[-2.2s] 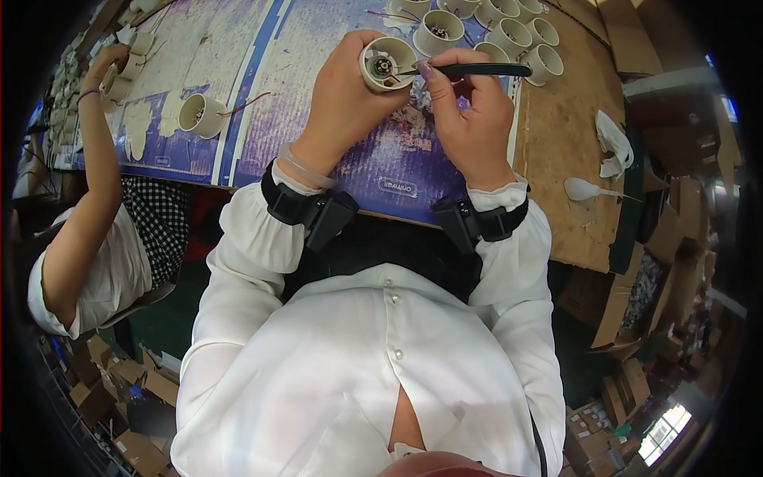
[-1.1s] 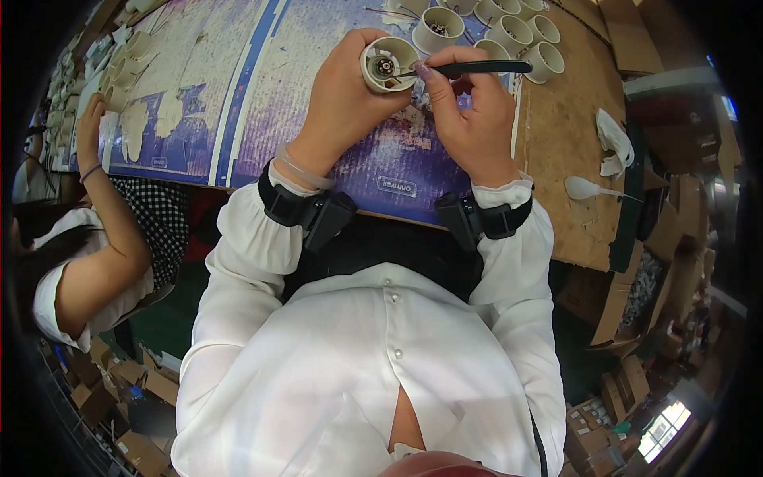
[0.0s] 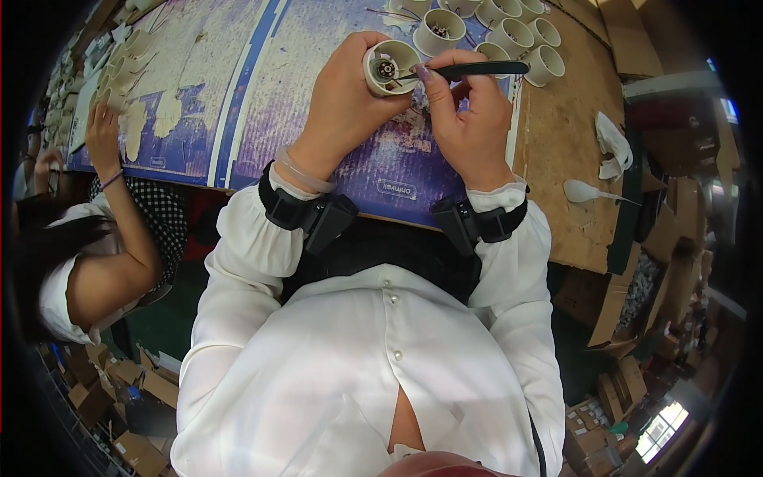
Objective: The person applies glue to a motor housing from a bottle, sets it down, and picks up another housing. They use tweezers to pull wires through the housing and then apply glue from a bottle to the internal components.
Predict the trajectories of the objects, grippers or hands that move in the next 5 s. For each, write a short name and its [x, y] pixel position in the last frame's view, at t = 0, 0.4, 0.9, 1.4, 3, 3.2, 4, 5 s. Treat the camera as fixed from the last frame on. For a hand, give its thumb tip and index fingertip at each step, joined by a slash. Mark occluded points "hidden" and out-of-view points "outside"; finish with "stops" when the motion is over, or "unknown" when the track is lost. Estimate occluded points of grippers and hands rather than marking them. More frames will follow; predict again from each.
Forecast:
dark green tweezers: [467, 69] [468, 73] [466, 73] [481, 80] [464, 75] [461, 74] [522, 129] hidden
cream motor housing with wires: [392, 68] [391, 67] [390, 68] [388, 68] [390, 69] [385, 70] [363, 76] [342, 98]
cream motor housing with wires: [439, 32] [439, 32] [439, 32] [439, 32] [439, 32] [439, 32] [439, 32] [447, 143]
right hand: [419, 75]/[431, 62] [420, 74]/[432, 62] [419, 76]/[431, 63] [427, 77]/[440, 64] [418, 77]/[429, 66] [416, 78]/[426, 67] [529, 153]/[532, 141] [456, 134]/[464, 94]

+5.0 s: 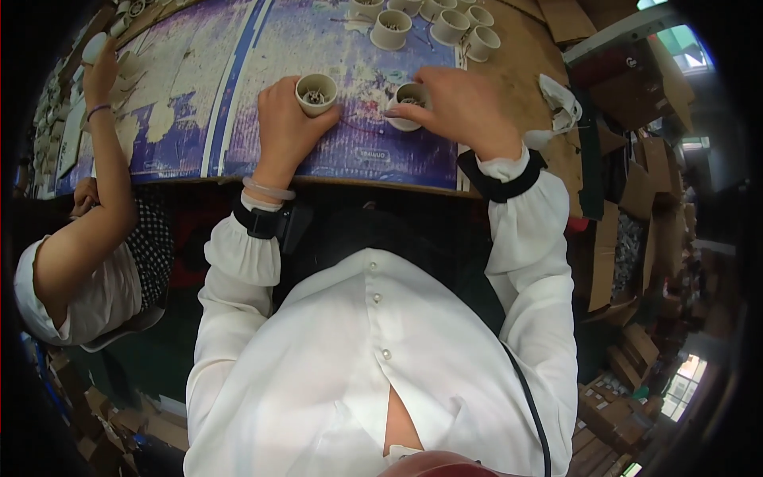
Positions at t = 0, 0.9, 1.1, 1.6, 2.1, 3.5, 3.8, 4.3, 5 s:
dark green tweezers: hidden [474, 109] [474, 109] [474, 109] [474, 109] [474, 109] [474, 109] [456, 106] [411, 94]
cream motor housing with wires: [316, 94] [297, 92] stops
cream motor housing with wires: [409, 105] [390, 150] [390, 149] [362, 133] [358, 129] [355, 125] [355, 125] [365, 133] [350, 123]
left hand: [332, 110]/[308, 85] [364, 145]/[340, 81] [396, 172]/[395, 113] [377, 154]/[363, 107] [374, 147]/[357, 98] [372, 134]/[345, 106] [372, 137]/[347, 107] [380, 148]/[367, 106] [373, 142]/[362, 95]
right hand: [417, 108]/[418, 75] [425, 170]/[421, 145] [418, 162]/[415, 153] [402, 154]/[404, 143] [396, 150]/[397, 136] [393, 158]/[389, 150] [404, 160]/[400, 153] [479, 123]/[470, 104] [398, 103]/[396, 91]

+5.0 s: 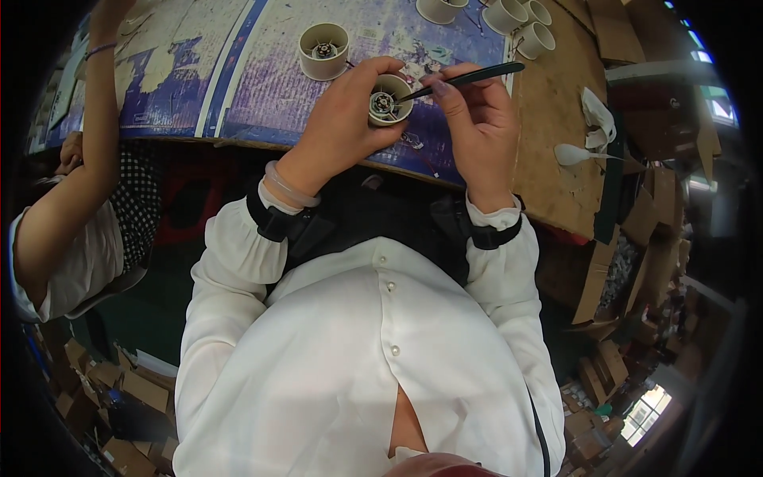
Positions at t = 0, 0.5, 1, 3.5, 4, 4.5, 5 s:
dark green tweezers: [463, 80] [454, 80] [451, 82] [452, 88] [455, 92] [449, 93] [449, 96]
right hand: [444, 85]/[443, 71] [430, 89]/[434, 78] [428, 90]/[431, 80] [425, 95]/[431, 86] [428, 98]/[433, 91] [424, 100]/[428, 92] [422, 101]/[425, 96]

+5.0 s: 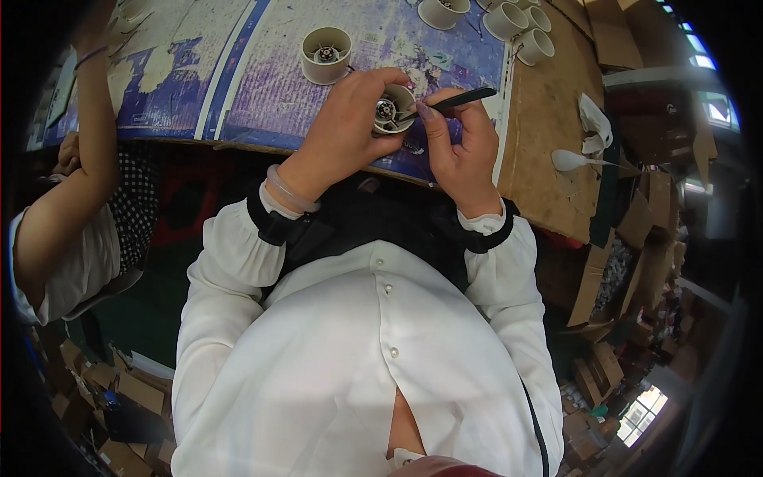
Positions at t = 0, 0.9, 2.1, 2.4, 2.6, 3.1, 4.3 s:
dark green tweezers: [451, 103] [475, 74] [501, 103] stops
cream motor housing with wires: [393, 110] [292, 86] stops
cream motor housing with wires: [442, 11] [442, 11] [419, 126] [407, 125] [400, 109] [403, 98] [411, 85]
left hand: [399, 131]/[406, 80] [326, 102]/[284, 60] [414, 147]/[419, 90] [416, 154]/[406, 87] [407, 136]/[401, 73] [396, 84]/[415, 77] [394, 78]/[421, 73]
right hand: [423, 107]/[426, 101] [480, 74]/[490, 58] [431, 124]/[446, 123] [441, 137]/[440, 138] [475, 128]/[465, 129] [503, 126]/[502, 109] [455, 136]/[458, 132]

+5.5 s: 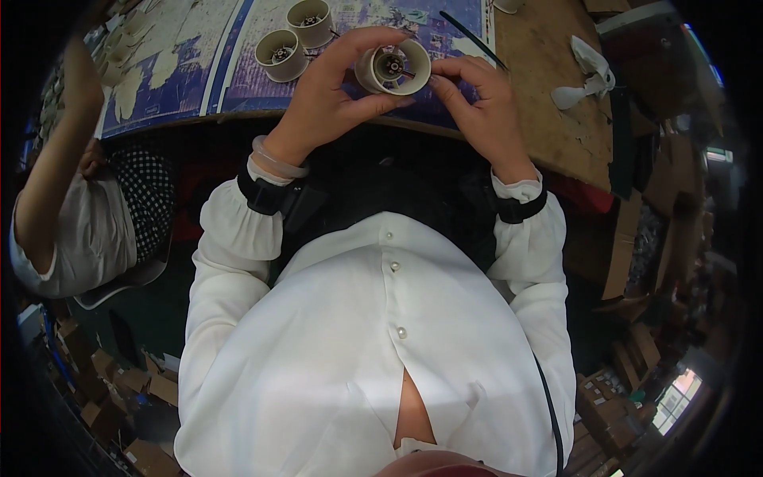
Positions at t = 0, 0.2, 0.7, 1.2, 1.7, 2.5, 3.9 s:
cream motor housing with wires: [396, 67] [395, 68] [389, 60] [385, 52] [379, 50] [401, 51] [407, 63]
left hand: [403, 105]/[403, 39] [402, 108]/[401, 40] [397, 103]/[394, 32] [399, 92]/[388, 20] [400, 69]/[387, 22] [395, 21]/[419, 44] [425, 99]/[419, 29]
right hand: [433, 82]/[431, 68] [429, 84]/[426, 70] [432, 86]/[427, 76] [426, 89]/[420, 80] [413, 101]/[408, 93] [433, 55]/[425, 37] [432, 90]/[433, 72]

